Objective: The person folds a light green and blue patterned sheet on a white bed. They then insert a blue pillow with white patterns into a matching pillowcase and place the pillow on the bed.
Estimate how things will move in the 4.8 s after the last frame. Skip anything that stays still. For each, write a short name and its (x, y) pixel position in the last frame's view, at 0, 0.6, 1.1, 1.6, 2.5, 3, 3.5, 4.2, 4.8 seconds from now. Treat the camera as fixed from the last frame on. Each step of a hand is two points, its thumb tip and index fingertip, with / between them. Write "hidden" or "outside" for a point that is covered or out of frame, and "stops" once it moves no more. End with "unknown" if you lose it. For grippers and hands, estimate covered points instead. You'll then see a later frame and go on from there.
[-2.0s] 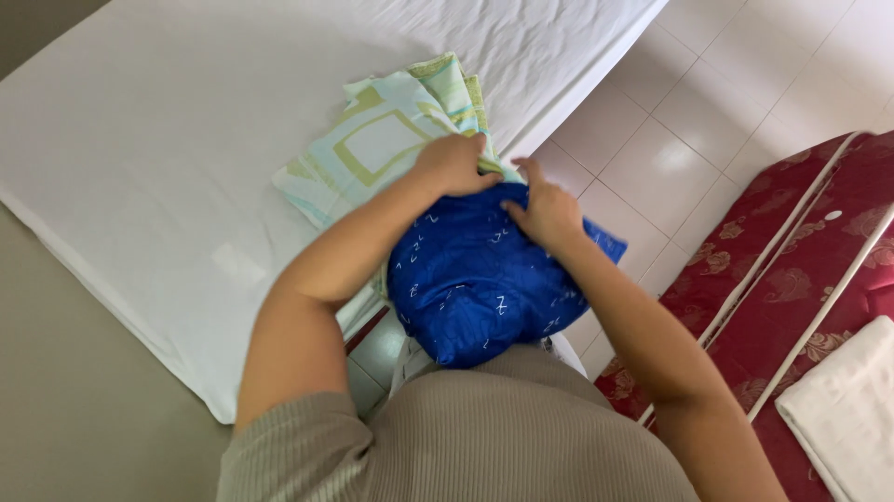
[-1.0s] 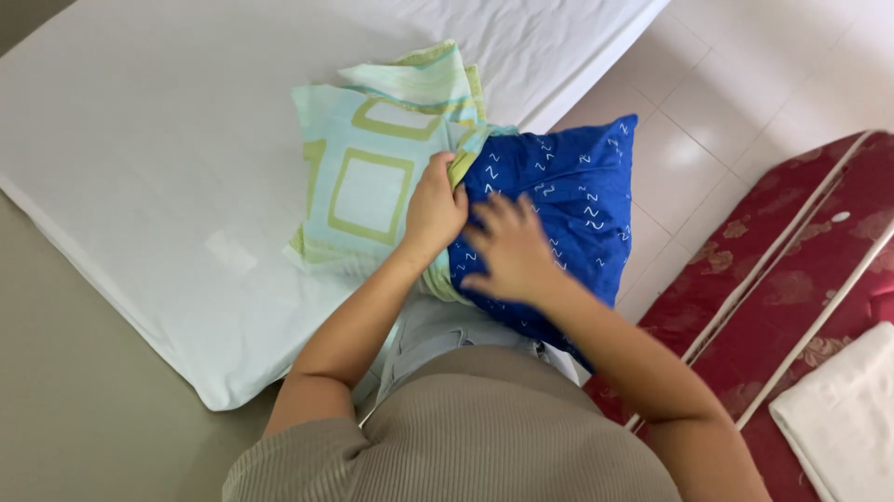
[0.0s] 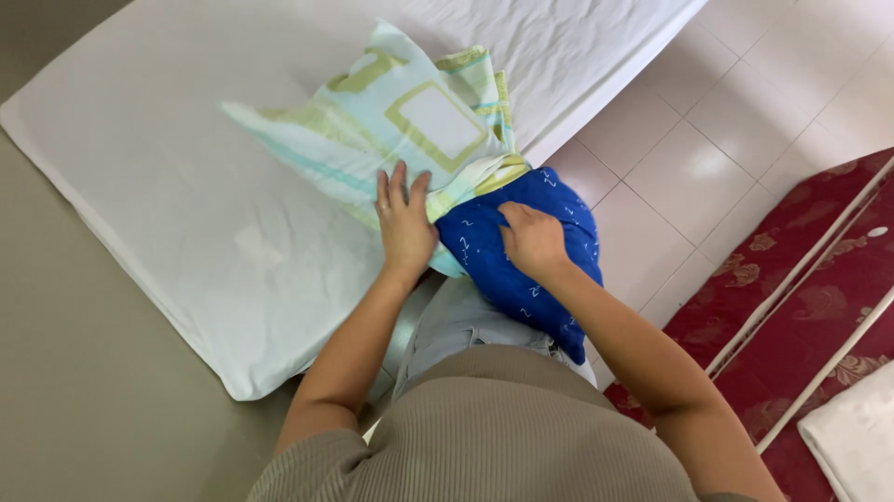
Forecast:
blue pillow with white Z pattern: (517, 248) (509, 233) (502, 226) (503, 220) (516, 214) (527, 258) (562, 274) (505, 242) (502, 247)
green and blue patterned pillowcase: (391, 137) (402, 123) (399, 117) (402, 116) (424, 80) (452, 148) (472, 183) (437, 149) (359, 183)
left hand: (420, 218)/(423, 172) (434, 189)/(431, 164) (395, 191)/(393, 153) (402, 193)/(400, 160) (355, 79)/(349, 59) (414, 165)/(417, 131) (442, 190)/(446, 172) (412, 166)/(403, 135) (410, 184)/(405, 178)
right hand: (504, 223)/(502, 208) (472, 264)/(488, 208) (479, 262)/(457, 218) (480, 257)/(463, 209) (553, 269)/(501, 232) (563, 301)/(555, 260) (490, 265)/(471, 207) (495, 291)/(462, 263) (516, 225)/(528, 199)

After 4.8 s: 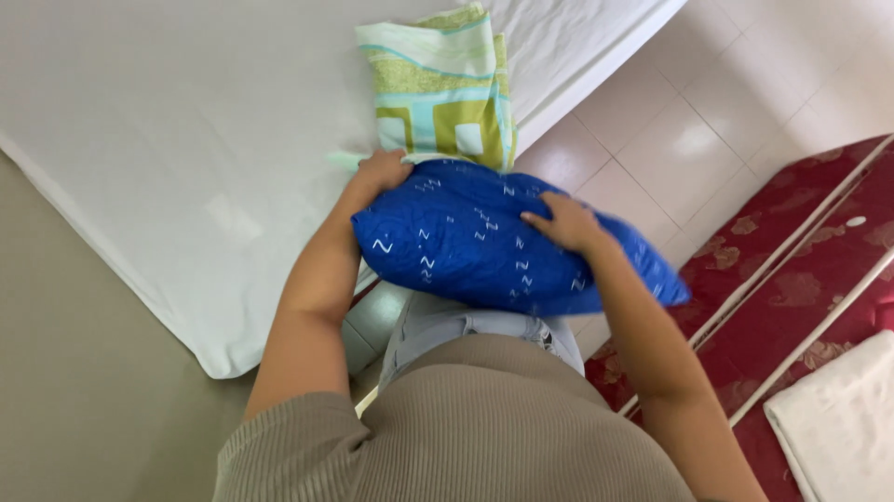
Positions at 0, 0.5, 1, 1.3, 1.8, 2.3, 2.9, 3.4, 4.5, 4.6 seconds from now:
blue pillow with white Z pattern: (503, 240) (460, 209) (277, 234) (254, 214) stops
green and blue patterned pillowcase: (356, 160) (235, 64) (242, 128) (250, 198) (470, 220) (647, 270) (622, 248) (582, 295) stops
left hand: (411, 166)/(405, 158) (164, 34)/(158, 33) unknown
right hand: (522, 221)/(535, 194) (518, 201)/(529, 200) (312, 226)/(305, 212) (492, 140)/(488, 119) (630, 212)/(624, 200) (767, 265)/(762, 259) (795, 302)/(798, 304) (595, 283)/(603, 255) (595, 286)/(596, 276) (596, 285)/(600, 279)

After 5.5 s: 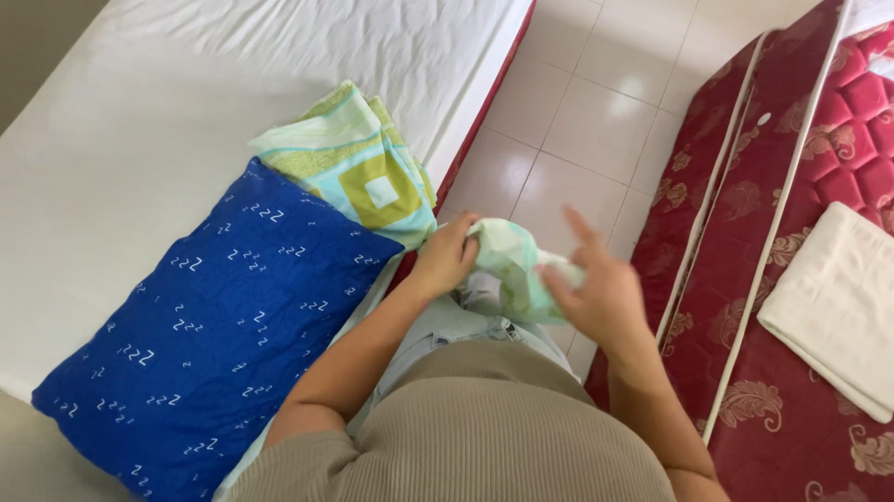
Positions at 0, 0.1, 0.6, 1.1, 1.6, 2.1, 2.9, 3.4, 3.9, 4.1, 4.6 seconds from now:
green and blue patterned pillowcase: (517, 268) (515, 268) (552, 264) (509, 271) (548, 204) (525, 216) (523, 190) (513, 237) (504, 194) (500, 171) (500, 180)
left hand: (476, 240)/(481, 225) (495, 254)/(501, 236) (441, 266)/(445, 252) (476, 254)/(484, 221) (478, 190)/(481, 177) (449, 150)/(440, 163) (432, 186)/(432, 170) (504, 224)/(518, 202) (392, 163)/(384, 151) (393, 138)/(380, 130) (407, 143)/(393, 118)
right hand: (553, 262)/(571, 222) (513, 279)/(536, 223) (671, 227)/(661, 222) (556, 245)/(549, 234) (593, 180)/(586, 153) (586, 180)/(573, 170) (649, 157)/(629, 155) (541, 208)/(540, 196) (644, 157)/(638, 151) (653, 153)/(645, 143) (639, 158)/(636, 150)

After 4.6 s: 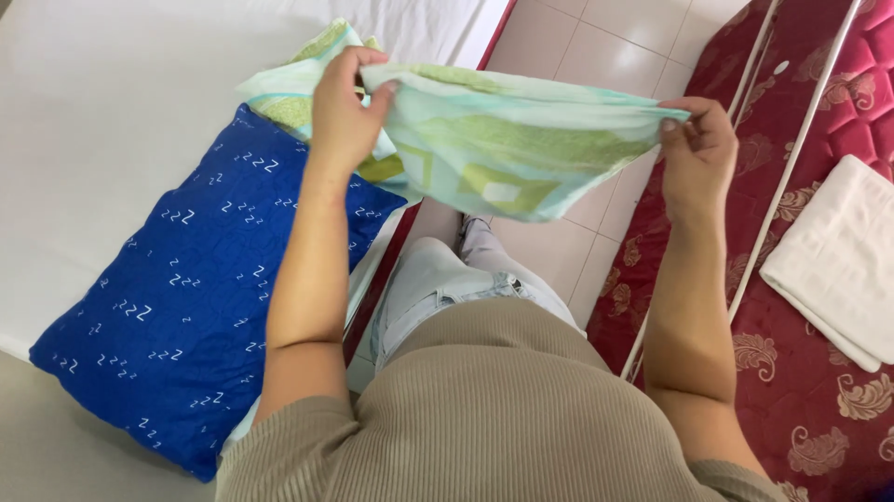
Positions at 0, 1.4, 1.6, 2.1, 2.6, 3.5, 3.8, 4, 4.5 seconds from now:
green and blue patterned pillowcase: (510, 139) (461, 150) (481, 147) (520, 191) (522, 215) (435, 119) (319, 160) (277, 229) (271, 209)
left hand: (411, 95)/(396, 65) (329, 43)/(326, 37) (330, 57)/(331, 60) (511, 162)/(513, 148) (518, 212)/(519, 179) unknown
right hand: (662, 120)/(659, 111) (596, 199)/(602, 193) (624, 153)/(619, 159) (527, 177)/(529, 154) (554, 198)/(542, 180) (537, 72)/(543, 44) (447, 139)/(448, 125) (427, 236)/(405, 228) (381, 188)/(370, 162)

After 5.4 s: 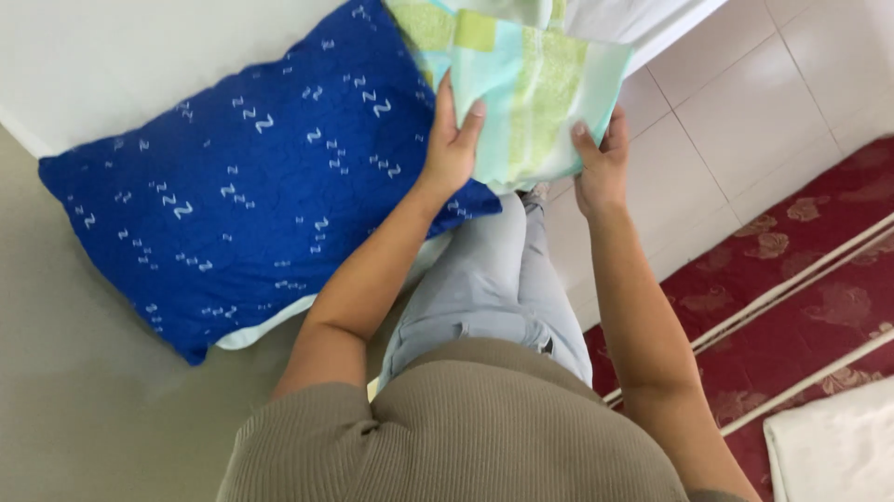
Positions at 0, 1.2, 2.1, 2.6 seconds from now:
green and blue patterned pillowcase: (531, 100) (531, 114) (566, 418) (626, 495)
folded green and blue patterned sheet: (433, 31) (570, 58) (518, 421) (652, 476)
left hand: (482, 104)/(462, 63) (488, 117)/(483, 99) (558, 379)/(582, 343) (587, 428)/(640, 389)
right hand: (576, 127)/(591, 101) (539, 142)/(542, 128) (576, 472)/(572, 461) outside

